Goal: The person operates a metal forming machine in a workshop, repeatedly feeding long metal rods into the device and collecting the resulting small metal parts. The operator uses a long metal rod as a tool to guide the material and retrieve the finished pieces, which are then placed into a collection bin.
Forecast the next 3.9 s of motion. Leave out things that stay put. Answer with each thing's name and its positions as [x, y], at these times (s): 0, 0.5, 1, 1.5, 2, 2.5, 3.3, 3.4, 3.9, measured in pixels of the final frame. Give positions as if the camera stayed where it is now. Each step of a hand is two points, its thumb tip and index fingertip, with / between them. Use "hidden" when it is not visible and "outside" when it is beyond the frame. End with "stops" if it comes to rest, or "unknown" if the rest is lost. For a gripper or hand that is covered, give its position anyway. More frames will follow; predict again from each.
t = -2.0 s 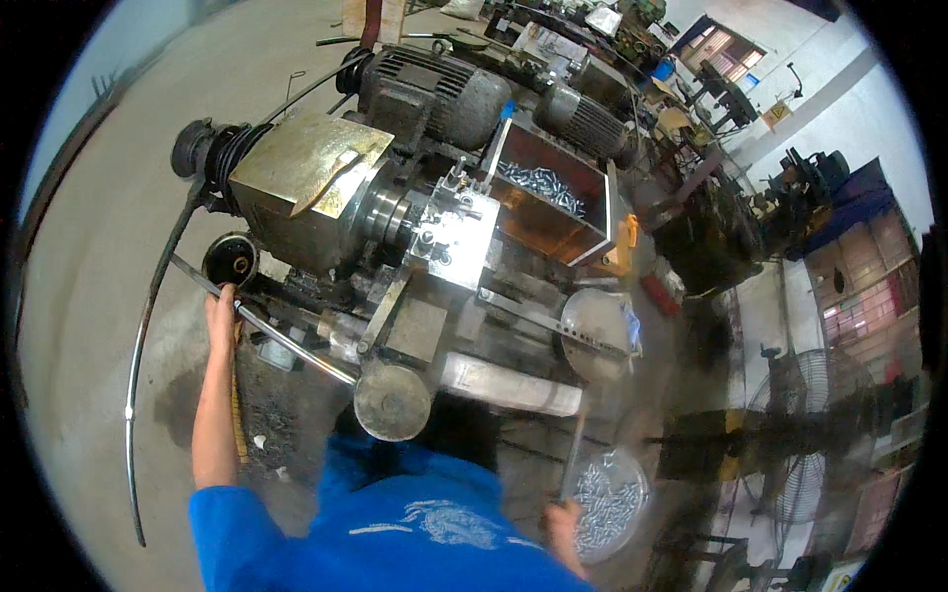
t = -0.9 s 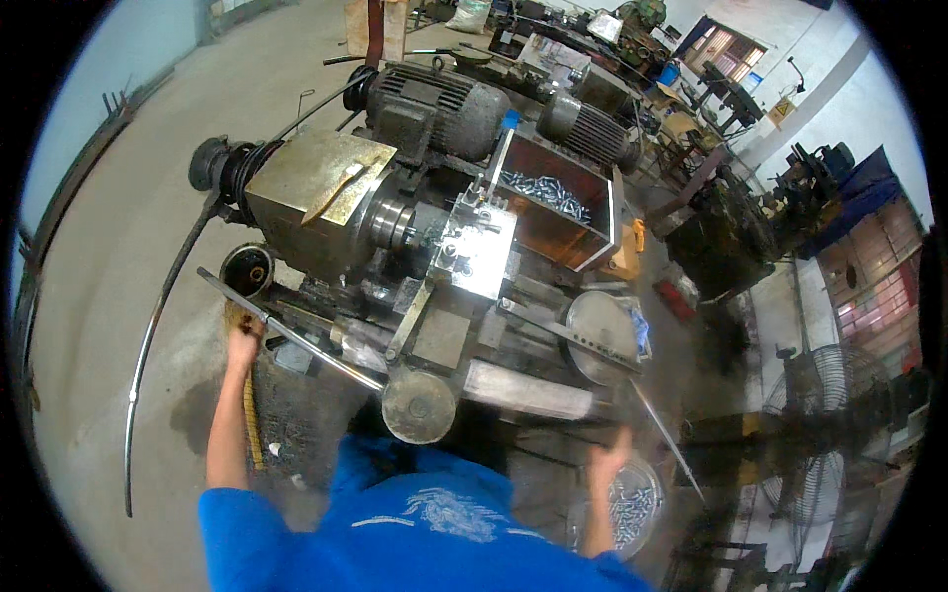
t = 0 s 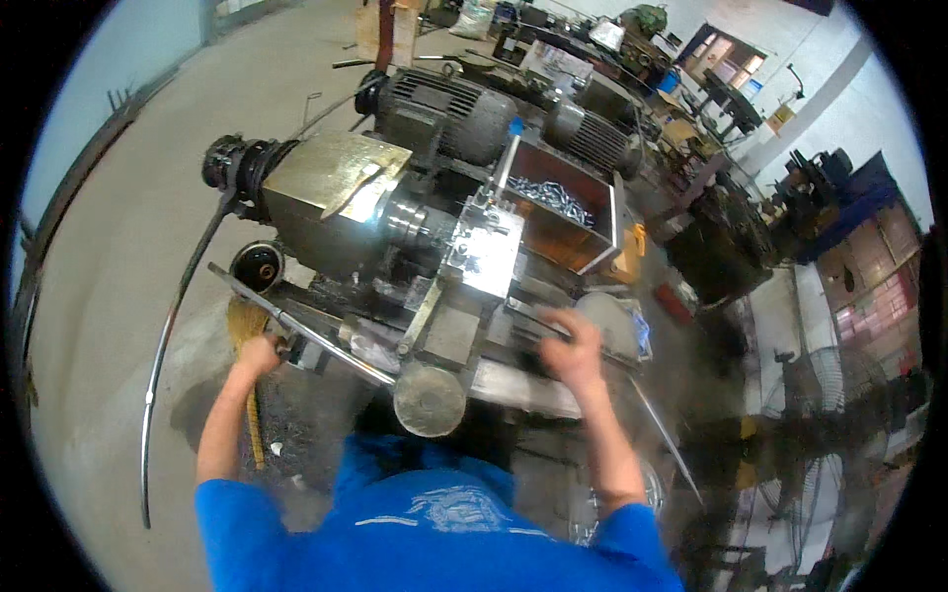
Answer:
long curved clamp lever: [167, 321] [182, 329] [203, 320] [196, 293] [182, 279] [205, 308] [203, 327] stops
small metal part: [431, 232] [428, 231] [523, 222] hidden hidden hidden hidden hidden hidden
small metal part: hidden hidden hidden hidden [612, 465] [585, 420] [475, 250] [443, 231] [429, 227]
left hand: [280, 352]/[276, 342] [197, 357]/[176, 359] [213, 346]/[214, 344] [200, 324]/[203, 324] [180, 315]/[185, 317] [210, 326]/[208, 328] [216, 332]/[218, 340] stops
right hand: [549, 343]/[548, 319] [430, 252]/[435, 241] [518, 232]/[526, 226] [657, 406]/[661, 392] [603, 472]/[610, 471] [604, 476]/[608, 480] [491, 285]/[479, 263] [453, 251]/[450, 238] [430, 238]/[439, 231]

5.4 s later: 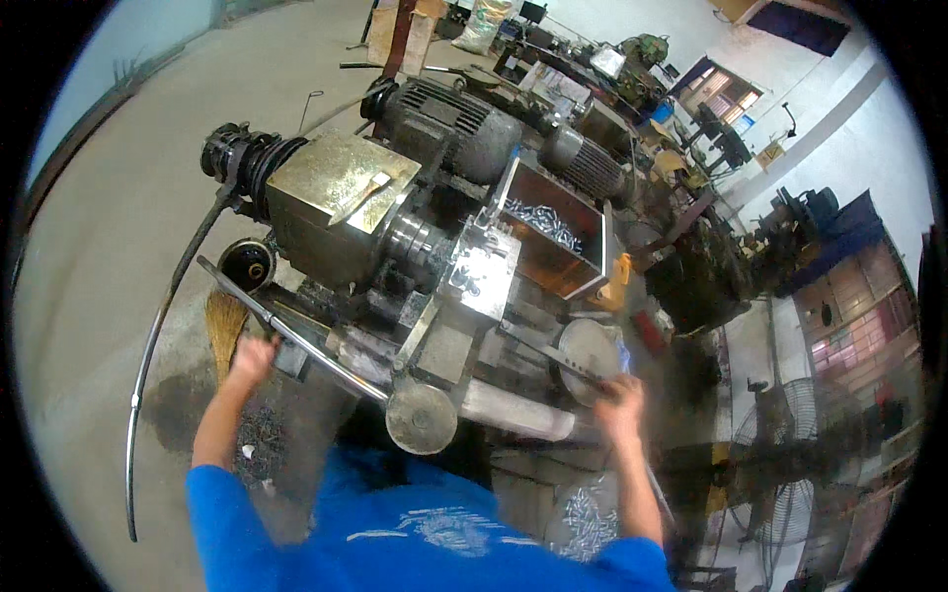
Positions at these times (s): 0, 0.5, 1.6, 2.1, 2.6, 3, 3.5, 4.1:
long curved clamp lever: [159, 317] [159, 317] [159, 317] [159, 317] [159, 317] [159, 317] [190, 315] [172, 295]
straight steel feed lever: [652, 477] [604, 468] [653, 447] stops
small metal part: [441, 259] [441, 259] [441, 259] [441, 259] [441, 259] [426, 244] [514, 246] hidden
left hand: [264, 362]/[267, 345] [224, 293]/[228, 304] [246, 287]/[255, 303] [284, 356]/[274, 360] [269, 368]/[265, 358] [137, 314]/[125, 311] [192, 356]/[185, 356] [176, 314]/[178, 314]
right hand: [604, 402]/[609, 380] [594, 513]/[598, 507] [637, 447]/[660, 436] [539, 481]/[546, 470] [559, 375]/[558, 349] [424, 269]/[425, 258] [498, 265]/[503, 262] [621, 424]/[626, 412]

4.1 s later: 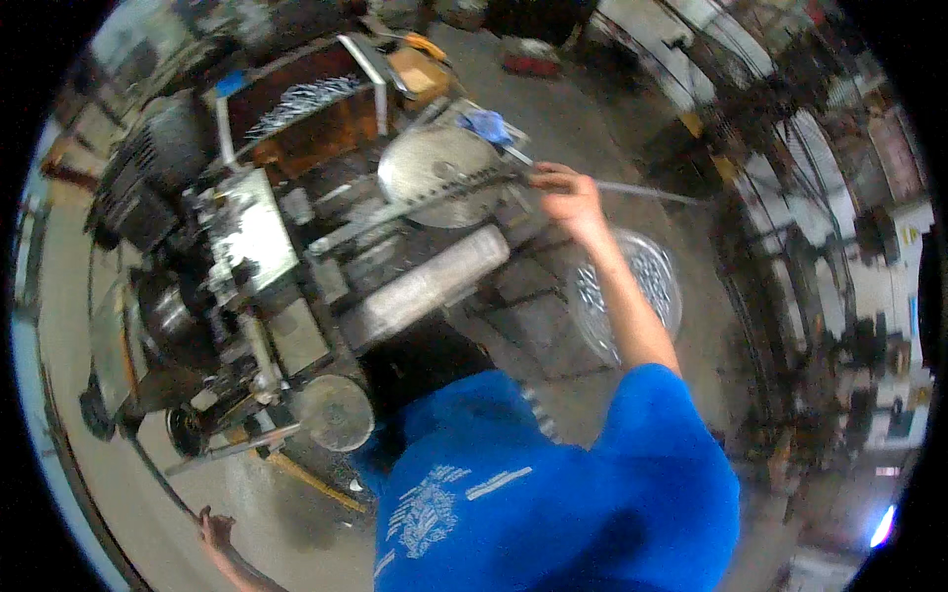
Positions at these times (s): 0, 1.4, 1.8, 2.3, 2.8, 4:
long curved clamp lever: [181, 503] [193, 501] [189, 492] [192, 498] [181, 534] [181, 534]
small metal part: hidden hidden hidden hidden [426, 318] [215, 268]
left hand: [198, 502]/[202, 497] [210, 504]/[207, 507] [208, 501]/[208, 506] [214, 506]/[207, 510] [280, 366]/[288, 358] [228, 554]/[221, 548]
right hand: [550, 202]/[545, 184] [586, 272]/[588, 270] [580, 267]/[588, 259] [588, 265]/[593, 263] [455, 328]/[431, 316] [234, 280]/[233, 269]

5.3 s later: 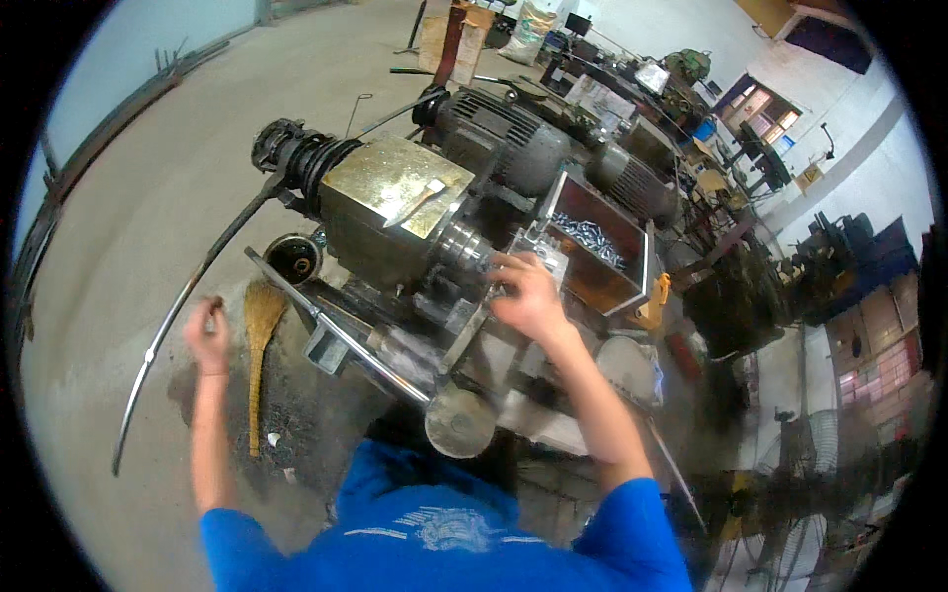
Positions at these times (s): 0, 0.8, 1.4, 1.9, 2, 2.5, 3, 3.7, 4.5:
long curved clamp lever: [184, 296] [184, 296] [184, 296] [184, 296] [184, 296] [184, 296] [184, 296] [184, 296] [248, 271]
straight steel feed lever: [677, 474] [666, 474] [578, 491] [609, 495] [634, 491] [680, 471] stops
small black switch handle: hidden hidden hidden hidden hidden [284, 330] [323, 349] hidden hidden
shiny sliding tool block: [536, 266] [520, 280] [515, 272] [515, 274] [525, 277] [537, 279] stops
left hand: [225, 306]/[222, 291] [277, 301]/[276, 300] [288, 281]/[287, 285] [289, 278]/[289, 292] [293, 283]/[294, 294] [299, 319]/[294, 322] [328, 359]/[316, 351] [178, 300]/[166, 292] [240, 311]/[237, 309]
right hand: [507, 303]/[501, 280] [658, 489]/[670, 489] [538, 527]/[547, 514] [587, 529]/[592, 527] [624, 519]/[635, 514] [600, 478]/[628, 460] [570, 482]/[574, 471] [477, 278]/[478, 268] [620, 309]/[628, 283]

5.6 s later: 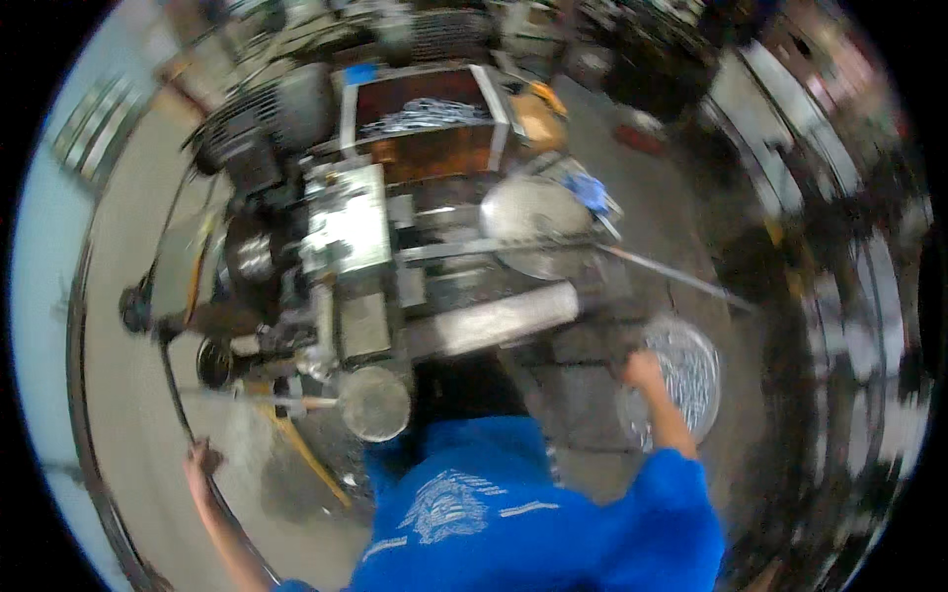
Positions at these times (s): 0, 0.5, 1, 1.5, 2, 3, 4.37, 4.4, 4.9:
long curved clamp lever: [181, 414] [164, 473] [164, 473] [164, 473] [197, 467] [167, 455] stops
chrome lever with round hub: [267, 398] [267, 398] [267, 398] [267, 398] [267, 398] [267, 398] [247, 399] [248, 399] [261, 391]
straight steel feed lever: [677, 275] [677, 275] [677, 275] [677, 275] [677, 275] [677, 275] [571, 367] [573, 364] [688, 271]
shiny sliding tool block: [347, 219] [347, 219] [347, 219] [347, 219] [347, 219] [347, 219] [315, 233] [316, 232] [361, 216]
steel disc with perforated link: [536, 226] [536, 226] [536, 226] [536, 226] [536, 226] [536, 226] [537, 225] [540, 223] [565, 217]
small metal part: hidden [453, 335] [344, 356] [293, 245] stops
left hand: [201, 442]/[206, 442] [305, 349]/[317, 348] [348, 353]/[356, 368] [199, 420]/[191, 412] [249, 504]/[247, 510] [289, 413]/[279, 407] [218, 380]/[227, 386] [218, 382]/[227, 388] [228, 375]/[237, 378]
right hand: [627, 371]/[632, 366] [491, 363]/[460, 340] [378, 388]/[349, 371] [314, 275]/[315, 256] [298, 261]/[300, 251] [386, 270]/[361, 251] [570, 424]/[565, 414] [576, 421]/[572, 411] [678, 273]/[694, 251]

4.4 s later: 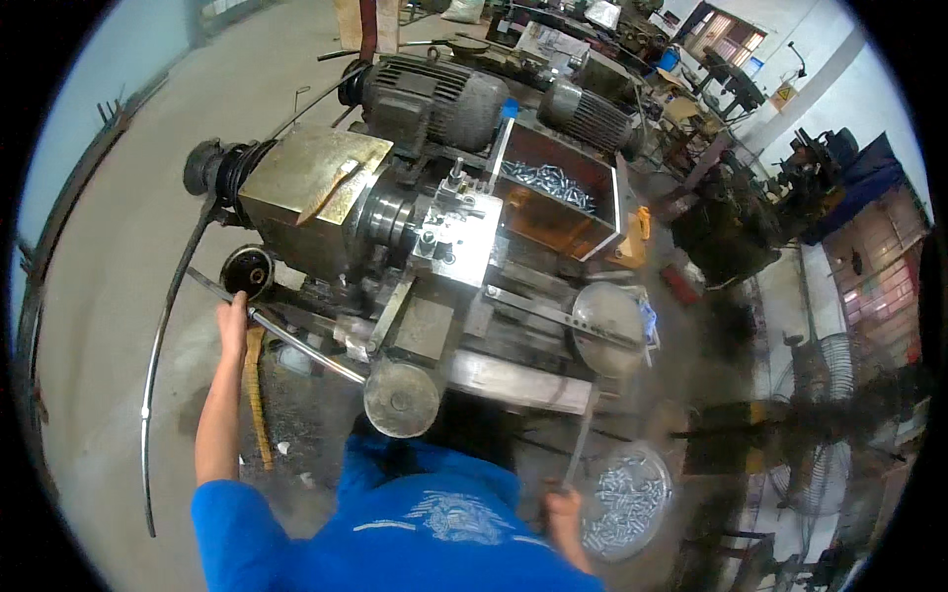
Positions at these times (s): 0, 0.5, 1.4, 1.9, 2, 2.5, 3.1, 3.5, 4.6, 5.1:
long curved clamp lever: [157, 333] [157, 333] [157, 333] [157, 333] [157, 333] [191, 326] [191, 292] [181, 292] [192, 328] [192, 334]
chrome lever with round hub: [277, 332] [297, 333] [294, 341] stops
straight steel feed lever: [579, 448] [684, 414] stops
shiny sliding tool block: [459, 234] [486, 241] stops
small metal part: [423, 231] [423, 231] [423, 231] [409, 226] [402, 227] [491, 210] hidden hidden hidden hidden
small metal part: hidden hidden hidden hidden hidden hidden hidden [602, 471] [620, 451] [449, 245]
left hand: [240, 292]/[244, 304] [257, 293]/[261, 301] [298, 359]/[284, 357] [143, 320]/[140, 316] [145, 353]/[138, 355] [200, 366]/[197, 362] [189, 337]/[195, 351] [177, 330]/[186, 341] [201, 348]/[203, 355] [206, 376]/[189, 362]
right hand: [554, 496]/[552, 486] [674, 413]/[696, 401] [584, 419]/[586, 403] [416, 256]/[416, 236] [406, 256]/[409, 240] [480, 232]/[491, 226] [596, 439]/[607, 426] [597, 478]/[600, 478] [615, 454]/[617, 451] [451, 263]/[446, 244]

